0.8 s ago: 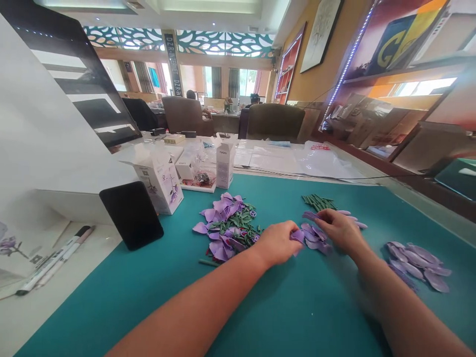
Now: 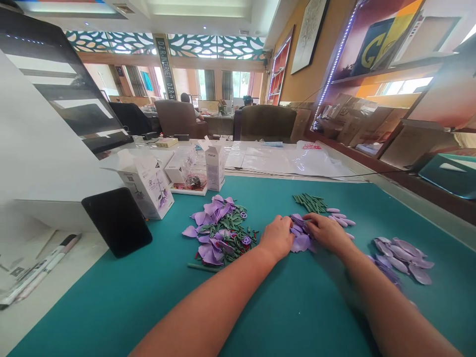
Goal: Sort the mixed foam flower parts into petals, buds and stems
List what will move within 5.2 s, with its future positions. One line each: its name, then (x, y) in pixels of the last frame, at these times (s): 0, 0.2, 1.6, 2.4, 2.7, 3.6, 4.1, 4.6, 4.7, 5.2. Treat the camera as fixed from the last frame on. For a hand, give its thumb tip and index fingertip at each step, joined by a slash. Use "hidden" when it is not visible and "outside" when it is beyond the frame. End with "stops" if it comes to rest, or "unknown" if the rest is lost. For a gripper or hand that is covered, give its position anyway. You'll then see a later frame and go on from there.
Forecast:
bunch of purple foam petals: hidden hidden hidden (200, 209) (191, 211) stops
left hand: (293, 235)/(294, 228) (291, 233)/(292, 226) (200, 206)/(200, 210) (202, 204)/(198, 210) (190, 205)/(190, 206) (189, 208)/(186, 203) (184, 201)/(196, 205) (189, 203)/(191, 204) stops
right hand: (308, 222)/(302, 220) (309, 218)/(305, 215) (225, 200)/(230, 205) (209, 202)/(214, 209) (219, 197)/(219, 195) (212, 202)/(212, 202) (196, 202)/(200, 202) (221, 206)/(221, 207) (217, 208)/(219, 210) (214, 214)/(216, 214)

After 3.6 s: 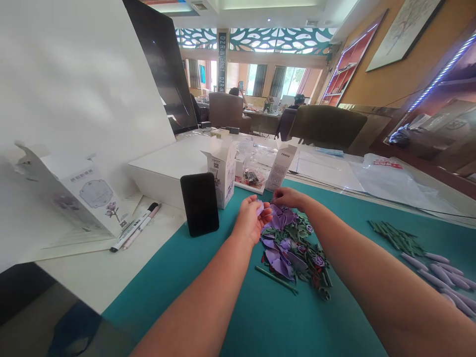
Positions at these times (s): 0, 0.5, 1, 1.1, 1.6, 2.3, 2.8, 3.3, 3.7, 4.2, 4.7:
bunch of purple foam petals: (260, 209) (266, 215) (261, 211) (262, 211) (263, 212) (273, 216) (281, 230) (336, 241) (373, 247) (393, 256) (389, 257)
left hand: (262, 204)/(257, 197) (257, 195)/(269, 203) (262, 199)/(264, 200) (262, 199)/(264, 201) (262, 200)/(263, 200) (264, 197)/(278, 207) (293, 216)/(287, 213) (351, 226)/(341, 220) (387, 234)/(374, 228) (398, 249)/(403, 246) (397, 235)/(398, 237)
right hand: (273, 202)/(273, 202) (273, 200)/(276, 201) (293, 210)/(290, 211) (287, 211)/(286, 214) (280, 217)/(279, 217) (277, 205)/(281, 206) (333, 211)/(325, 209) (429, 244)/(416, 243) (428, 248)/(411, 245) (411, 246)/(388, 241) (408, 245)/(384, 242)

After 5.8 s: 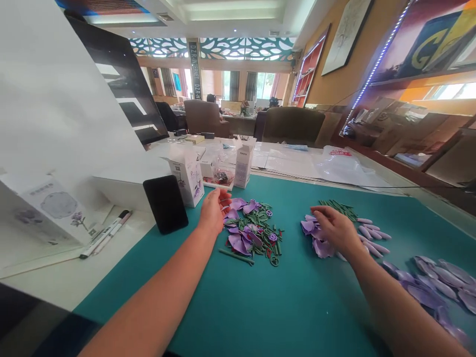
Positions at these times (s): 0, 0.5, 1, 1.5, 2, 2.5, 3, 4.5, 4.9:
stack of purple foam petals: hidden hidden hidden (245, 202) (235, 204) (231, 206) (229, 207) (226, 210) (225, 210)
left hand: (218, 189)/(225, 192) (220, 190)/(225, 197) (221, 192)/(227, 200) (243, 205)/(241, 203) (236, 203)/(230, 203) (234, 205)/(232, 202) (231, 202)/(230, 198) stops
right hand: (314, 212)/(309, 210) (248, 205)/(252, 203) (252, 205)/(252, 205) (251, 200)/(251, 200) (255, 213)/(260, 216) (251, 211)/(257, 216) (250, 234)/(255, 233) (247, 228)/(246, 227) (240, 221)/(243, 224)

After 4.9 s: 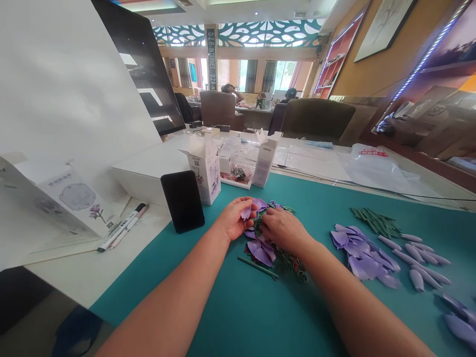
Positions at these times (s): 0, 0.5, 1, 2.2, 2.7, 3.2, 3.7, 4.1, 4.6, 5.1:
left hand: (253, 202)/(251, 200) (251, 195)/(259, 206) (253, 201)/(250, 200) (242, 194)/(243, 195) (241, 193)/(244, 195) (250, 194)/(258, 202) (247, 194)/(252, 199) (248, 195)/(259, 205) (241, 191)/(250, 198) (239, 191)/(246, 197)
right hand: (263, 226)/(265, 228) (270, 203)/(266, 207) (266, 244)/(269, 240) (254, 235)/(251, 234) (260, 216)/(263, 222) (264, 207)/(264, 214) (276, 252)/(274, 254) (267, 214)/(274, 223) (259, 242)/(263, 242) (252, 245)/(255, 246)

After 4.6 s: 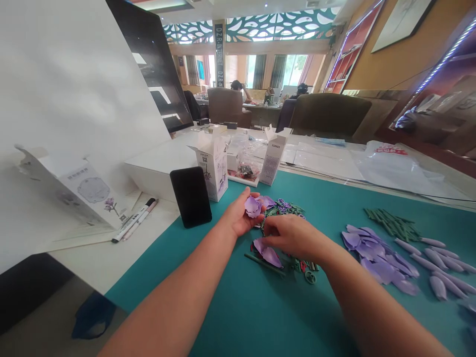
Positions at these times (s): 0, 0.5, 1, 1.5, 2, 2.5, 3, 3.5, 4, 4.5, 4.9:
stack of purple foam petals: (253, 206) (249, 205) (255, 210) (258, 209) (252, 206) (251, 203) (252, 204) (260, 209) (308, 225) (380, 241) (373, 242)
left hand: (249, 188)/(257, 195) (247, 188)/(254, 194) (250, 190)/(258, 197) (250, 187)/(261, 196) (249, 187)/(254, 192) (247, 186)/(252, 191) (249, 187)/(254, 192) (257, 187)/(265, 197) (336, 218)/(326, 213) (416, 248)/(426, 246) (404, 250)/(402, 248)
right hand: (267, 240)/(271, 240) (259, 242)/(262, 243) (273, 201)/(274, 213) (268, 219)/(275, 227) (273, 253)/(267, 248) (277, 226)/(271, 230) (278, 248)/(272, 240) (276, 207)/(277, 208) (367, 208)/(359, 210) (418, 232)/(397, 231) (407, 231)/(382, 234)

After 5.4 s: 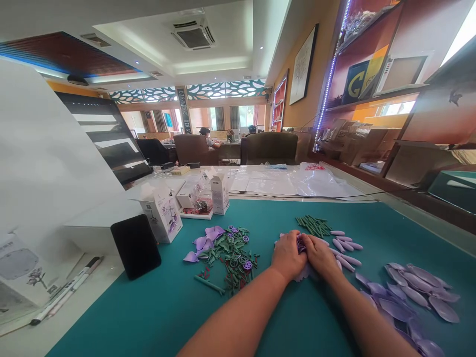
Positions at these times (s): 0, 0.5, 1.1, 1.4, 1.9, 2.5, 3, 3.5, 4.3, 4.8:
small bunch of purple foam petals: hidden hidden hidden hidden hidden (194, 248) (195, 241) (183, 240) stops
left hand: (306, 249)/(303, 235) (302, 248)/(298, 240) (295, 236)/(291, 231) (291, 234)/(288, 227) (186, 216)/(191, 222) (182, 224)/(185, 228) (190, 227)/(197, 232) (186, 225)/(187, 229) (187, 228)/(184, 232) (185, 230)/(184, 227)
right hand: (303, 235)/(297, 242) (302, 236)/(297, 242) (304, 234)/(298, 239) (307, 232)/(302, 233) (233, 242)/(230, 245) (193, 246)/(196, 252) (201, 233)/(196, 235) (213, 244)/(207, 248) (208, 240)/(202, 240) (211, 241)/(204, 239)

